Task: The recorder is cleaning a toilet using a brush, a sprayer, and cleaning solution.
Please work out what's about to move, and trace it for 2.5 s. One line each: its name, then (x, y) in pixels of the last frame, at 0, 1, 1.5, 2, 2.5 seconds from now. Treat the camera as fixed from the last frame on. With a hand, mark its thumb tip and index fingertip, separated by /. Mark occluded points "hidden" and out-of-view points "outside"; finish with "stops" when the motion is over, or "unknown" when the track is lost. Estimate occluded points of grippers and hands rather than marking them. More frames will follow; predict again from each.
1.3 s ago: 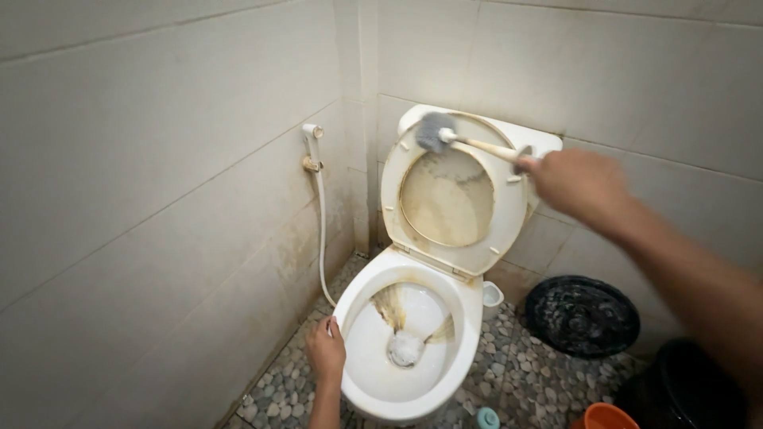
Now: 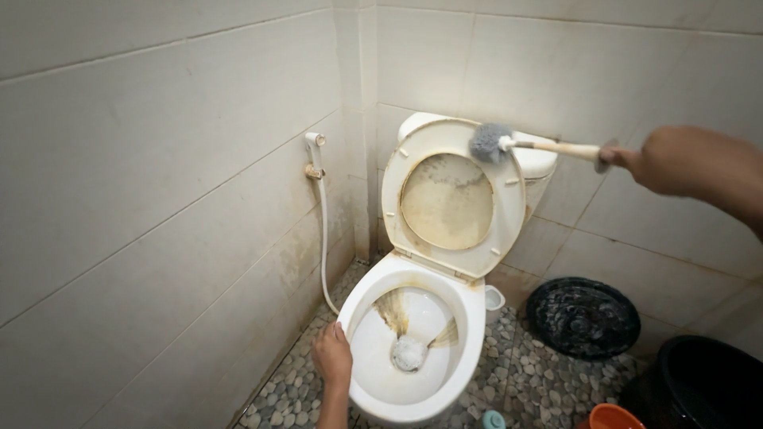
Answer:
toilet brush with grey bristles and cream handle: (542, 147) (413, 141) (399, 159) (399, 185) (415, 215)
right hand: (602, 156)/(629, 179) (423, 142)/(444, 123) (413, 154)/(422, 138) (416, 182)/(420, 167) (435, 208)/(440, 203)

